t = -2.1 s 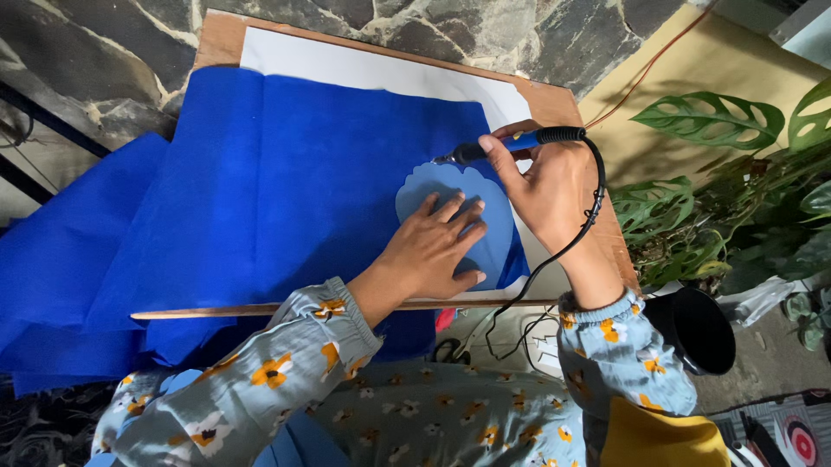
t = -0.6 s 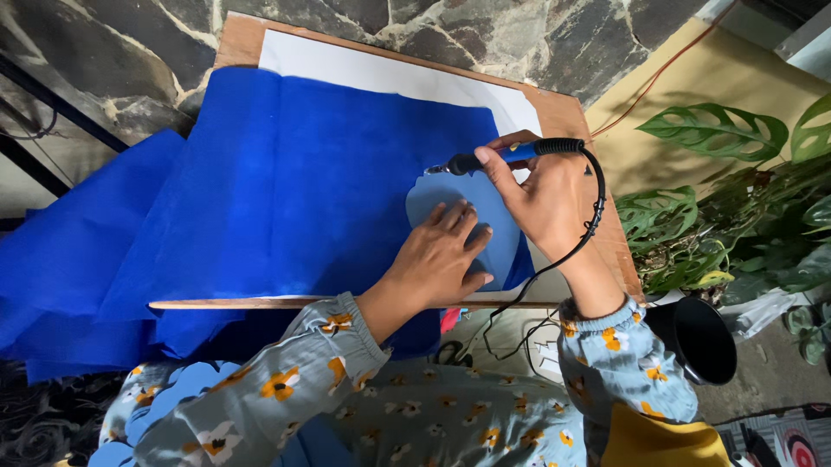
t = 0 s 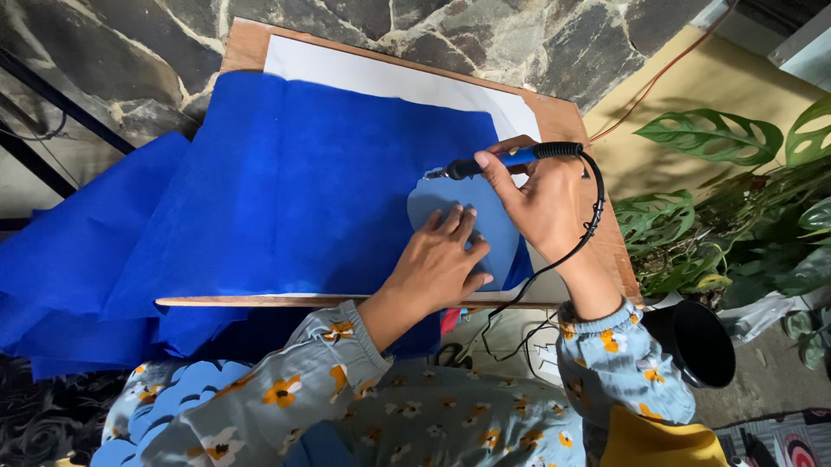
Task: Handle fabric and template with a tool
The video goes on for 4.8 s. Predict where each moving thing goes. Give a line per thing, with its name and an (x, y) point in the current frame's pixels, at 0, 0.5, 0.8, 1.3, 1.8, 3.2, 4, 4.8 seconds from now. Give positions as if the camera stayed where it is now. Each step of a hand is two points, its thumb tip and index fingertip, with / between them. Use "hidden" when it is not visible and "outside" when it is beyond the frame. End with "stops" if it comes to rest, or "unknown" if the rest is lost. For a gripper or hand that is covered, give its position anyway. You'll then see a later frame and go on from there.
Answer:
blue and black soldering iron: (506, 158) (502, 164) (500, 168) (499, 168) (494, 174) (494, 186) (498, 191) (500, 197)
left hand: (489, 275)/(479, 242) (474, 266)/(479, 242) (471, 267)/(477, 241) (475, 267)/(472, 244) (471, 262)/(470, 244) stops
right hand: (482, 155)/(492, 164) (476, 158)/(489, 170) (476, 163)/(485, 169) (472, 162)/(481, 169) (466, 171)/(477, 178) (472, 184)/(481, 194) (477, 197)/(487, 205) (482, 200)/(490, 208)

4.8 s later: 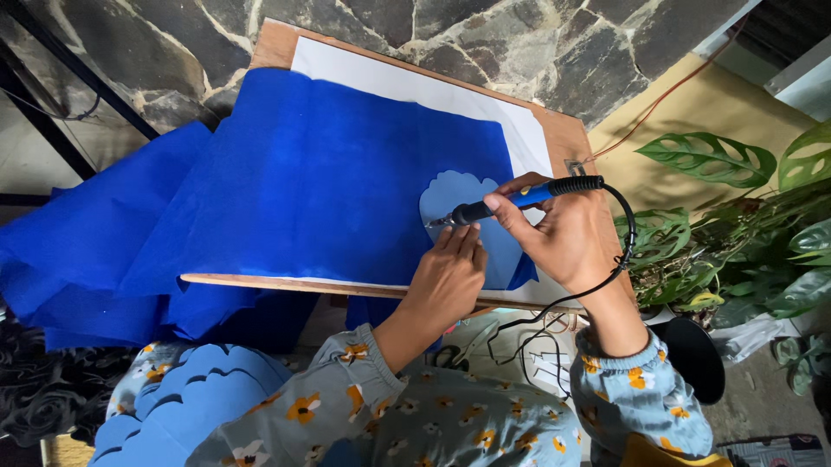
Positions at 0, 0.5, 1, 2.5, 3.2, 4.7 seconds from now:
blue and black soldering iron: (515, 200) (513, 190) (696, 233) (519, 305) (507, 295) (537, 296)
left hand: (474, 265)/(479, 245) (474, 266)/(480, 246) (449, 248)/(464, 250) (452, 242)/(462, 217) (452, 237)/(461, 214) (451, 244)/(454, 216)
right hand: (498, 202)/(504, 210) (494, 189)/(502, 199) (710, 217)/(699, 230) (499, 293)/(506, 286) (487, 280)/(495, 277) (519, 282)/(521, 283)

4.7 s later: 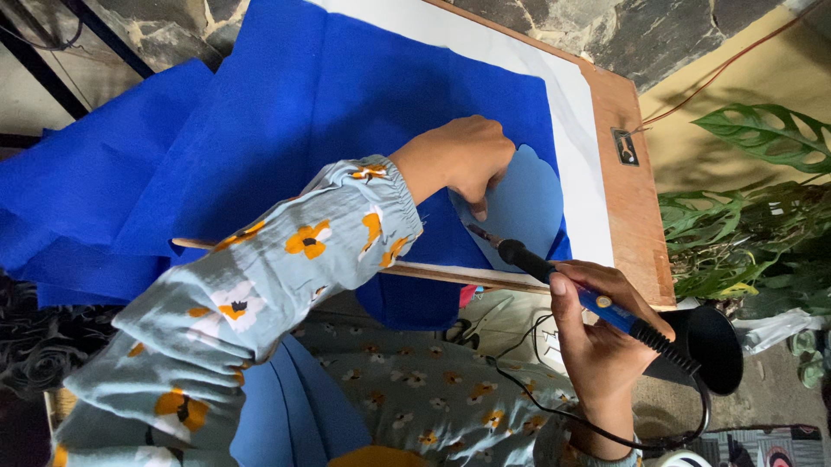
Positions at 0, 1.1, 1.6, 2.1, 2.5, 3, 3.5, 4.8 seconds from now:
blue and black soldering iron: (582, 293) (611, 309) (619, 313) (625, 321) (631, 327) (639, 335) (642, 340) (635, 344)
left hand: (476, 218)/(481, 186) (483, 237)/(472, 191) (486, 240)/(471, 191) (486, 246)/(472, 191) stops
right hand: (561, 274)/(563, 276) (590, 293)/(591, 291) (598, 298)/(600, 297) (605, 304)/(604, 303) (610, 312)/(611, 308) (619, 320)/(620, 316) (622, 324)/(625, 319) (613, 324)/(616, 323)

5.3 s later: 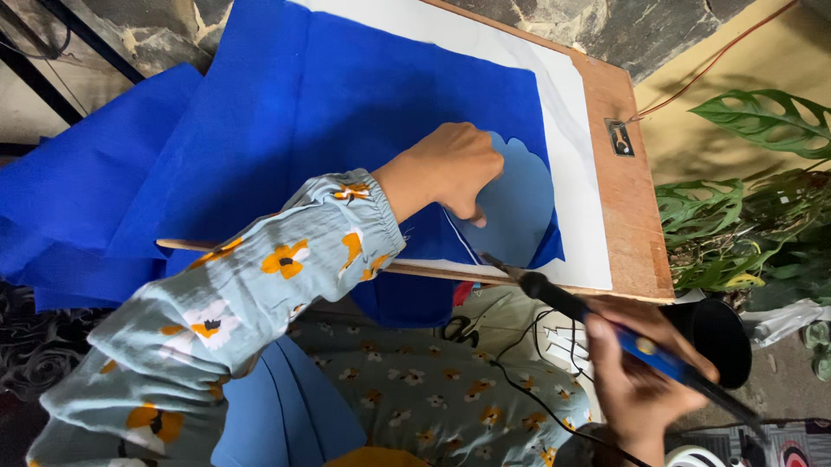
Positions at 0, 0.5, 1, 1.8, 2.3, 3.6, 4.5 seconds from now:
blue and black soldering iron: (618, 335) (794, 278) (701, 160) (687, 167) stops
small blue fabric scrap: (553, 246) (553, 246) (553, 246) (553, 246) (551, 244) (569, 248) (580, 202)
left hand: (479, 227)/(464, 185) (473, 222)/(477, 179) (481, 217)/(480, 182) (479, 219)/(484, 181) (477, 218)/(510, 203) (490, 234)/(511, 203) (489, 237)/(520, 203)
right hand: (598, 311)/(600, 312) (718, 265)/(733, 259) (662, 173)/(650, 164) (679, 189)/(667, 170) (557, 272)/(554, 263) (551, 199)/(549, 151) (547, 195)/(560, 134)

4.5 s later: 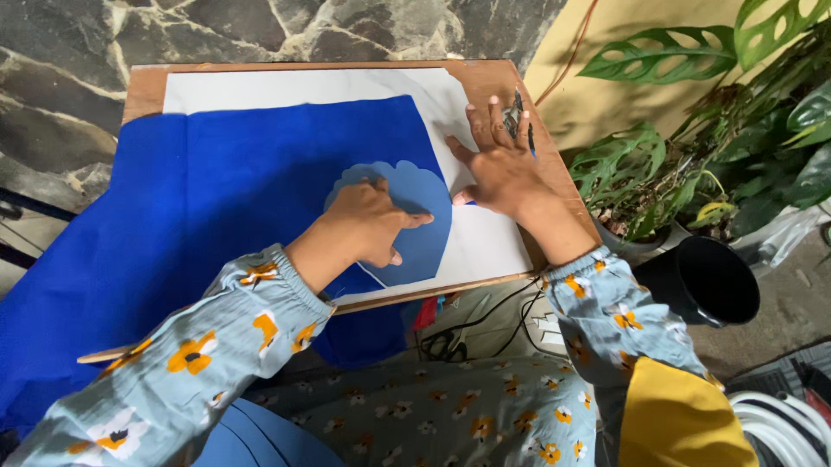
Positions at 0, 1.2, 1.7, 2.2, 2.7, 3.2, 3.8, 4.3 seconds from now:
blue and black soldering iron: (526, 130) (526, 130) (539, 155) (602, 218) (546, 224) (536, 226) (523, 245) (521, 252)
small blue fabric scrap: (473, 202) (510, 226) stops
right hand: (456, 201)/(449, 144) (549, 148)/(559, 146) (524, 161)/(534, 167) (547, 205)/(555, 192) (513, 217)/(527, 221) (509, 220)/(517, 220) (502, 230)/(509, 226) (506, 235)/(511, 227)

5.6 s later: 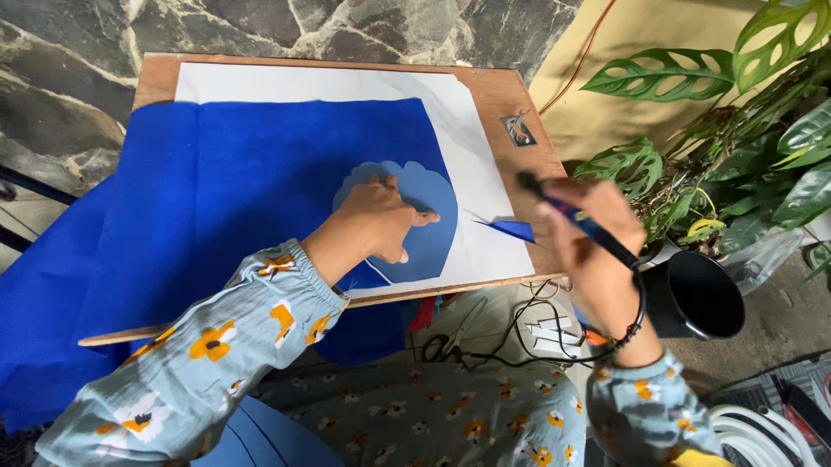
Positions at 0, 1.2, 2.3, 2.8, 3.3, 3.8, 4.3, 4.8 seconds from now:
blue and black soldering iron: (571, 214) (538, 160) stops
right hand: (538, 202)/(545, 191) (546, 168)/(536, 156) (543, 211)/(554, 205) (540, 203)/(558, 204) (499, 222)/(493, 214) (461, 172)/(434, 155) (401, 149)/(403, 132) (400, 145)/(398, 123)

